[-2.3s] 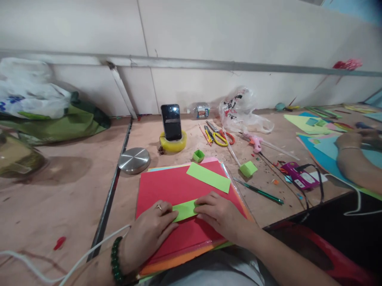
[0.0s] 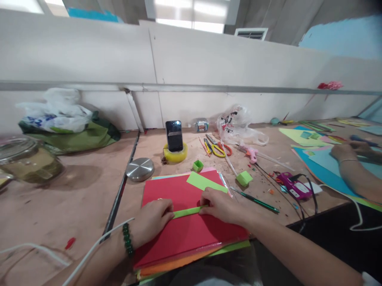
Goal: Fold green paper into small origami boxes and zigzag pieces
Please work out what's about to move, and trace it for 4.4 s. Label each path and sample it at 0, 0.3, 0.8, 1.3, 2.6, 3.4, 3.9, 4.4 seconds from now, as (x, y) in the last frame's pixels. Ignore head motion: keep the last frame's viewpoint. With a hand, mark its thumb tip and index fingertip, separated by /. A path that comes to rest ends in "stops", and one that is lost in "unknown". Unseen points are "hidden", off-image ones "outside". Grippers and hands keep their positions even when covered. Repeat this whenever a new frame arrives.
lime green paper strip: (186, 212) (186, 213) (191, 180) (183, 194) (190, 190) (185, 195) (184, 198) (181, 205)
left hand: (170, 213)/(171, 217) (173, 214)/(176, 211) (193, 191)/(195, 200) (190, 188)/(190, 197) (193, 193)/(192, 202) stops
right hand: (202, 212)/(201, 207) (203, 212)/(202, 212) (192, 182)/(197, 174) (184, 183)/(188, 177) (194, 168)/(198, 167) (194, 167)/(196, 172) (185, 180)/(189, 188) (182, 188)/(188, 191)

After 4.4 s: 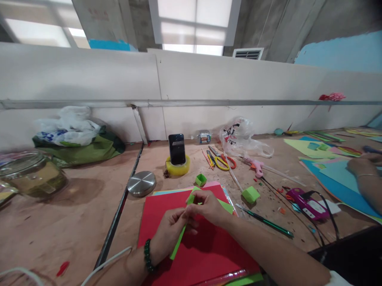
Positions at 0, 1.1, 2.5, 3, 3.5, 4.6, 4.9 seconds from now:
lime green paper strip: (183, 226) (191, 214) (193, 212) (196, 211) (177, 189) (179, 190) (181, 190)
left hand: (194, 212)/(196, 221) (197, 213)/(197, 223) (199, 218)/(201, 223) (201, 221)/(201, 231) (188, 207)/(186, 205) (187, 204)/(183, 205) (187, 204)/(182, 204)
right hand: (184, 206)/(191, 210) (193, 192)/(198, 197) (191, 197)/(199, 202) (198, 184)/(202, 190) (189, 209)/(180, 209) (187, 207)/(185, 211) (186, 204)/(191, 209)

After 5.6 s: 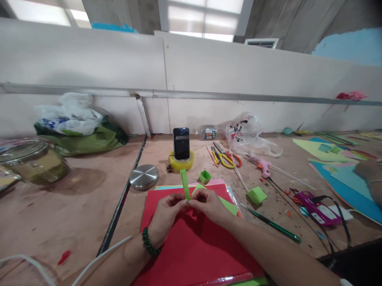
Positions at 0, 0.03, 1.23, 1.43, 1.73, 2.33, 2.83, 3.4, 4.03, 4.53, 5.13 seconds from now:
lime green paper strip: (186, 186) (186, 186) (197, 198) (197, 192) (199, 192) (202, 211) (198, 231) (186, 218) (190, 219) (180, 192) (197, 194)
left hand: (191, 202)/(187, 200) (190, 202)/(187, 199) (194, 207)/(196, 192) (192, 199)/(196, 212) (198, 208)/(199, 216) (196, 207)/(200, 217) (198, 205)/(200, 212) (195, 206)/(199, 201) (196, 211)/(192, 187) (194, 201)/(196, 211) (192, 207)/(190, 220)
right hand: (186, 203)/(193, 204) (186, 202)/(192, 204) (192, 210)/(192, 211) (190, 204)/(193, 207) (191, 206)/(193, 209) (193, 208)/(188, 209) (196, 212)/(185, 208) (197, 206)/(188, 202) (188, 207)/(195, 211) (189, 199)/(193, 201) (188, 205)/(189, 208)

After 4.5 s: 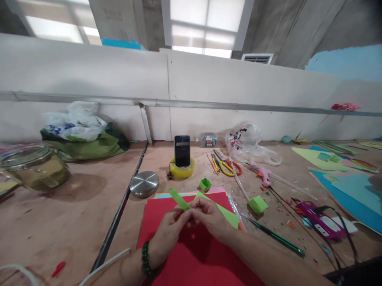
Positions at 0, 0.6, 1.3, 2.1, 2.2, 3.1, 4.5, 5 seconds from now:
lime green paper strip: (180, 200) (197, 203) (192, 233) (196, 234) (196, 234) hidden (196, 210) (195, 221)
left hand: (194, 210)/(196, 220) (192, 216)/(190, 230) (194, 214)/(191, 229) (195, 214)/(203, 222) (195, 214)/(203, 221) (192, 224)/(194, 199) (193, 219)/(194, 232) (191, 216)/(188, 230)
right hand: (189, 208)/(193, 211) (188, 214)/(190, 218) (195, 222)/(186, 219) (197, 226)/(185, 220) (196, 226)/(185, 219) (187, 219)/(195, 225) (189, 214)/(194, 222) (193, 220)/(189, 222)

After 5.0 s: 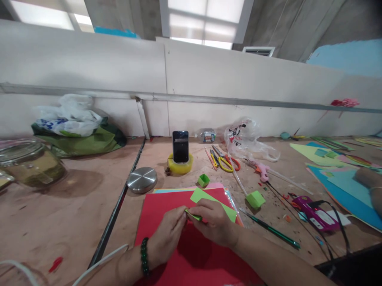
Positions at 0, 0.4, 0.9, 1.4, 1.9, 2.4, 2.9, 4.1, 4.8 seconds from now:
lime green paper strip: (193, 216) (197, 207) (192, 222) (190, 222) (186, 217) (188, 218) (189, 223) (192, 209) (187, 212)
left hand: (189, 211)/(186, 225) (192, 214)/(187, 232) (191, 211)/(188, 228) (191, 210)/(194, 225) (186, 210)/(194, 207) (187, 213)/(193, 199) (190, 218)/(190, 194) (190, 213)/(190, 226) (193, 211)/(195, 223)
right hand: (192, 215)/(187, 216) (191, 209)/(194, 217) (195, 220)/(186, 219) (194, 225)/(183, 217) (192, 231)/(183, 220) (190, 212)/(196, 214) (187, 211)/(194, 219) (191, 211)/(193, 216) (192, 220)/(186, 223)

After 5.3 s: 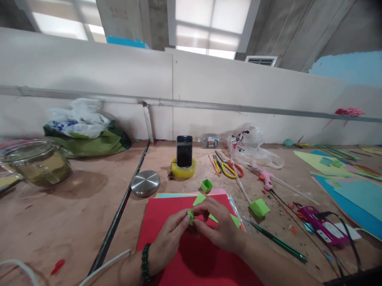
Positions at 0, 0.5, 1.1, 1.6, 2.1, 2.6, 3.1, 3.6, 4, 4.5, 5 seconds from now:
lime green paper strip: (191, 216) (190, 219) (192, 221) (191, 217) (191, 220) (192, 221) (193, 221) (196, 220) (187, 221) (178, 211) (181, 210)
lime green paper strip: (216, 211) (216, 211) (216, 211) (216, 211) (216, 211) (216, 211) (216, 211) (216, 211) (217, 214) (214, 215) (203, 237)
left hand: (195, 214)/(202, 222) (193, 213)/(201, 224) (198, 215)/(203, 230) (196, 215)/(196, 233) (191, 225)/(192, 234) (190, 232)/(195, 203) (199, 223)/(196, 235) (198, 217)/(194, 235) (185, 216)/(181, 231) (183, 206)/(182, 198) (192, 233)/(195, 218)
right hand: (197, 220)/(194, 216) (195, 221)/(191, 217) (197, 221)/(194, 220) (193, 217)/(194, 219) (192, 219)/(192, 222) (191, 226)/(197, 230) (194, 216)/(204, 224) (196, 211)/(201, 224) (207, 196)/(210, 204) (214, 219)/(220, 214) (209, 242)/(203, 209)

